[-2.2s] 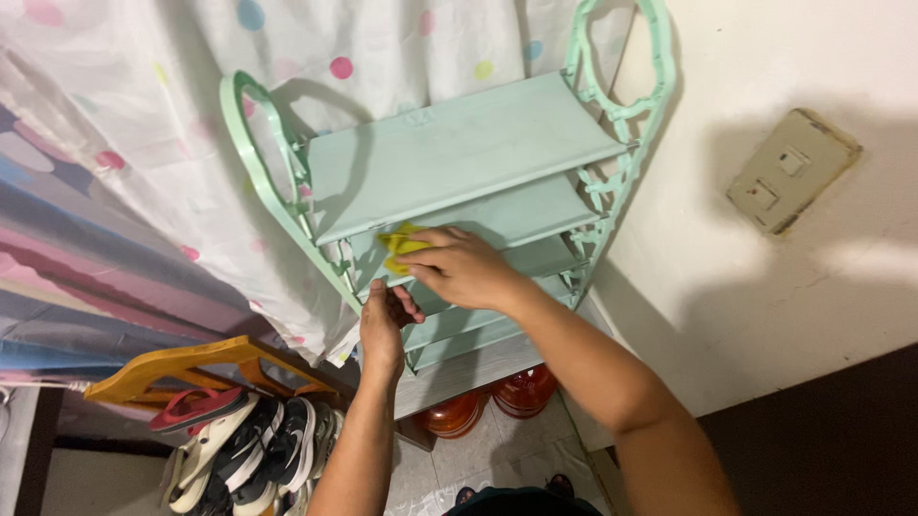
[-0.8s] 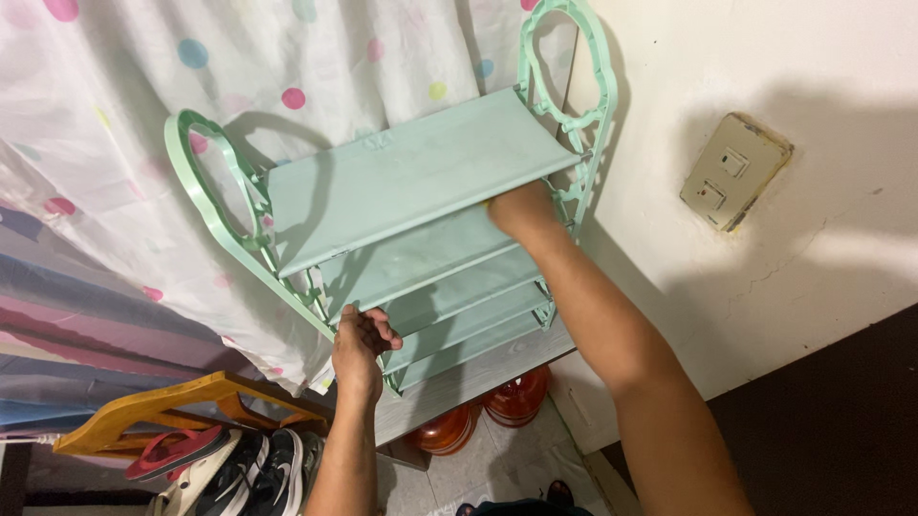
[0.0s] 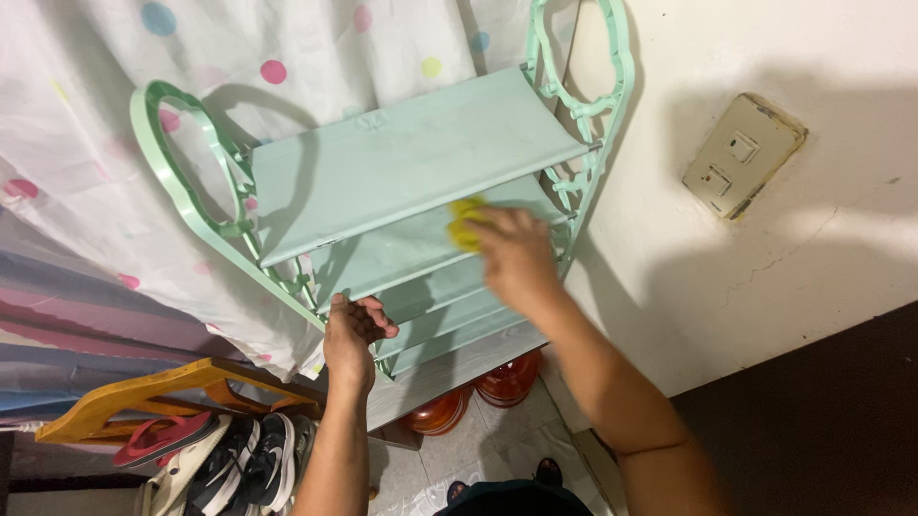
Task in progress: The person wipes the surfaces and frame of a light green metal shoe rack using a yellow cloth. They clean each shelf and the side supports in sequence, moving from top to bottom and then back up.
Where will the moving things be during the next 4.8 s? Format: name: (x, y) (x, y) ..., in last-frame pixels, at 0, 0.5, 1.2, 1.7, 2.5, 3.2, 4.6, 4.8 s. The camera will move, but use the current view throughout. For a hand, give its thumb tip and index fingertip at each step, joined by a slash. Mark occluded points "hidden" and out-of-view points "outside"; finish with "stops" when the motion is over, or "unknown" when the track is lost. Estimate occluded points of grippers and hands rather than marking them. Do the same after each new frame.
yellow cloth: (468, 224) (504, 213) (342, 280) (370, 328) (411, 300) (389, 305) (470, 264) (392, 304)
left hand: (333, 297)/(375, 307) (343, 340)/(349, 336) (372, 334)/(326, 307) (371, 345)/(345, 314) (373, 338)/(346, 311) stops
right hand: (486, 250)/(460, 225) (514, 235)/(501, 212) (368, 301)/(340, 284) (391, 344)/(368, 332) (403, 274)/(394, 253) (361, 279)/(362, 265) (469, 283)/(457, 263) (407, 331)/(386, 311)

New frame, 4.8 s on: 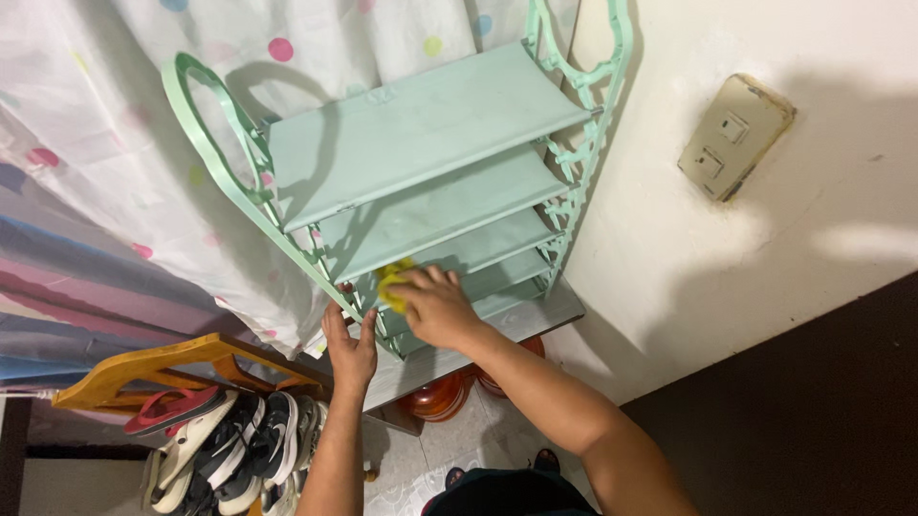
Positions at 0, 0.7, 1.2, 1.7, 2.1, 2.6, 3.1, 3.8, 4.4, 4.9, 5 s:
yellow cloth: (394, 284) (477, 250) (392, 294) (406, 287) (404, 285) (427, 274) (500, 235) (471, 258) (387, 300) (417, 321) (437, 309)
left hand: (374, 312)/(345, 288) (373, 313)/(345, 289) (376, 315)/(348, 290) (376, 315)/(351, 290) (377, 315)/(350, 289) (375, 315)/(348, 291) (372, 313)/(344, 291) (375, 316)/(350, 292) (369, 327)/(339, 303) (405, 345)/(412, 336) (399, 339)/(408, 332)
right hand: (408, 310)/(388, 291) (479, 275)/(467, 252) (398, 293)/(384, 278) (399, 274)/(389, 256) (391, 259)/(383, 238) (420, 252)/(401, 229) (500, 248)/(493, 222) (488, 278)/(466, 251) (410, 329)/(388, 309) (428, 335)/(414, 317) (444, 319)/(433, 299)

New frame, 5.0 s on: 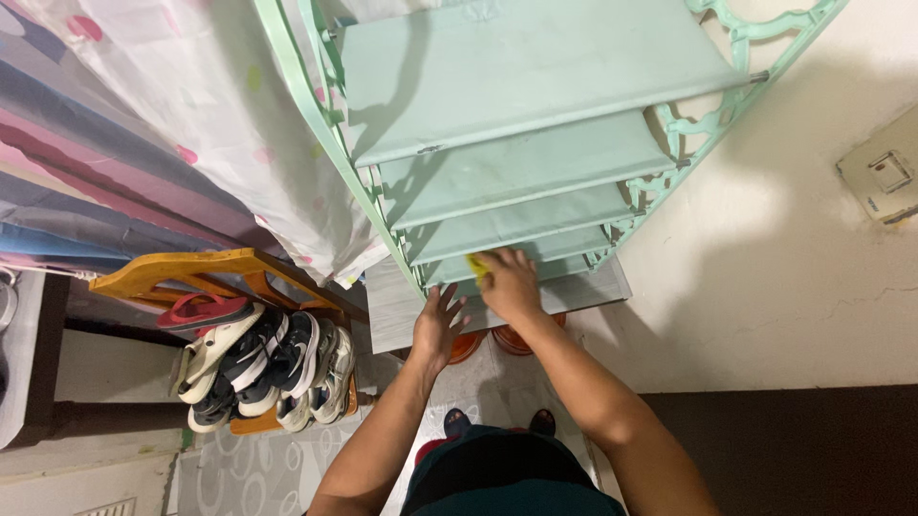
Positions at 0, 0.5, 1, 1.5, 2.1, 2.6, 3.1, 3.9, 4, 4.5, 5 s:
yellow cloth: (478, 265) (476, 261) (458, 266) hidden hidden (429, 275) hidden hidden hidden (433, 268) (550, 246)
right hand: (484, 278)/(475, 254) (476, 268)/(480, 244) (454, 250)/(457, 233) (434, 253)/(434, 242) (540, 216)/(549, 191) (441, 286)/(426, 268) (433, 255)/(430, 235) (525, 205)/(538, 182) (546, 205)/(554, 185) (448, 276)/(433, 254) (562, 251)/(551, 226)

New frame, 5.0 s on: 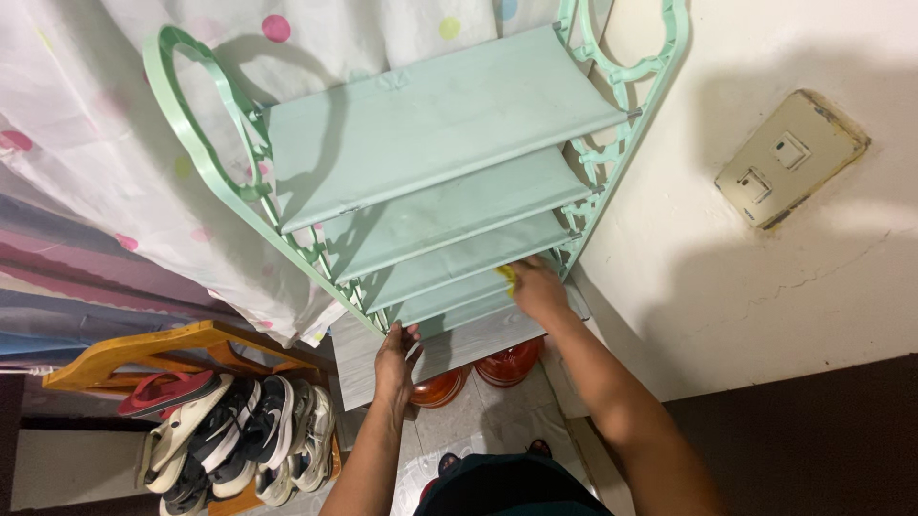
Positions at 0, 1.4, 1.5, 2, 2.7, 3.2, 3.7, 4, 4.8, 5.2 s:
yellow cloth: (508, 277) (517, 280) (493, 289) (440, 336) (501, 302) (518, 293) (535, 285) (557, 295) (504, 307) (496, 301)
left hand: (396, 326)/(407, 323) (392, 352)/(390, 356) (394, 353)/(377, 346) (405, 346)/(389, 336) (401, 345)/(387, 333) (400, 342)/(383, 331) (400, 343)/(383, 325) (402, 340)/(385, 326) (412, 346)/(391, 336) (410, 346)/(388, 336)
right hand: (519, 280)/(506, 258) (509, 297)/(511, 274) (488, 307)/(488, 283) (441, 345)/(438, 325) (485, 312)/(489, 286) (407, 328)/(403, 310) (499, 286)/(509, 267) (517, 306)/(527, 289) (492, 326)/(487, 304) (478, 328)/(480, 300)

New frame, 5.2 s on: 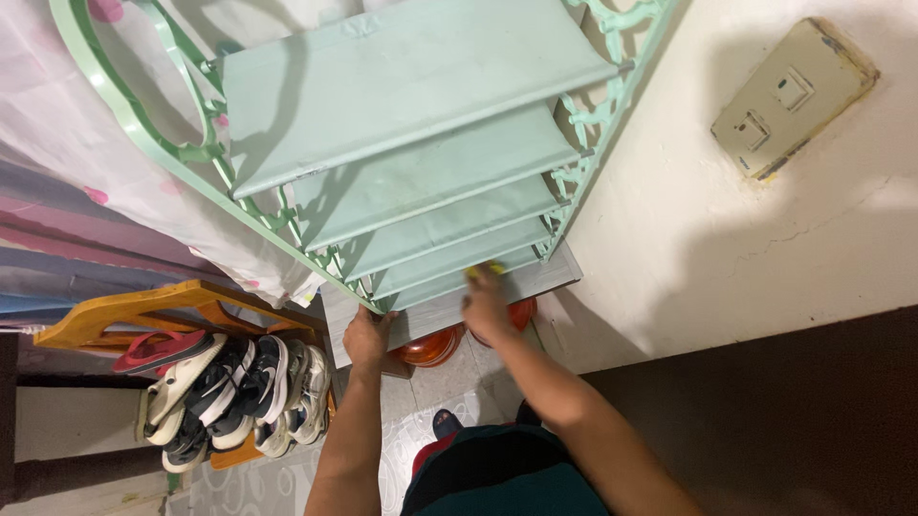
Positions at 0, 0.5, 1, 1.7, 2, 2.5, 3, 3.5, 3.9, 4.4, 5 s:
yellow cloth: (485, 271) (506, 269) (399, 316) (451, 301) (474, 295) (511, 284) (439, 299) (433, 339) (455, 306) (483, 312) (460, 338)
left hand: (396, 315)/(375, 305) (394, 318)/(377, 307) (393, 317)/(375, 304) (395, 320)/(376, 310) (396, 320)/(374, 304) (397, 321)/(374, 303) (393, 321)/(369, 301) (412, 346)/(422, 334) (411, 317)/(423, 307) (415, 322)/(411, 296) (447, 324)/(460, 313)
right hand: (466, 297)/(468, 269) (487, 290)/(488, 264) (391, 304)/(391, 284) (491, 263)/(496, 247) (408, 315)/(401, 294) (512, 279)/(506, 263) (443, 307)/(441, 301) (454, 329)/(451, 328) (502, 278)/(503, 274) (510, 276)/(510, 275) (468, 350)/(456, 317)

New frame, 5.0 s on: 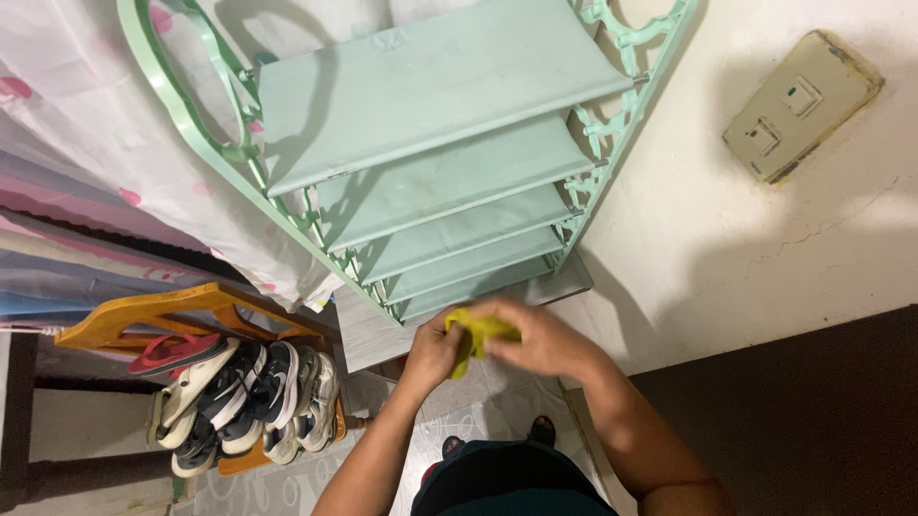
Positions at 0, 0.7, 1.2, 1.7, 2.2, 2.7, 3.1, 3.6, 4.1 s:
yellow cloth: (475, 335) (545, 215) (449, 157) (455, 160) (464, 154) (456, 176) (568, 149) (558, 213) (539, 207)
left hand: (461, 323)/(473, 312) (449, 262)/(436, 227) (410, 205)/(433, 197) (402, 207)/(422, 197) (407, 206)/(431, 197) (400, 207)/(426, 187) (400, 207)/(421, 197) (397, 204)/(420, 194) (413, 205)/(431, 202)
right hand: (484, 346)/(472, 314) (553, 235)/(539, 217) (453, 178)/(454, 170) (441, 187)/(437, 169) (457, 177)/(446, 163) (444, 216)/(436, 193) (553, 189)/(551, 164) (587, 214)/(580, 195) (534, 237)/(530, 216)

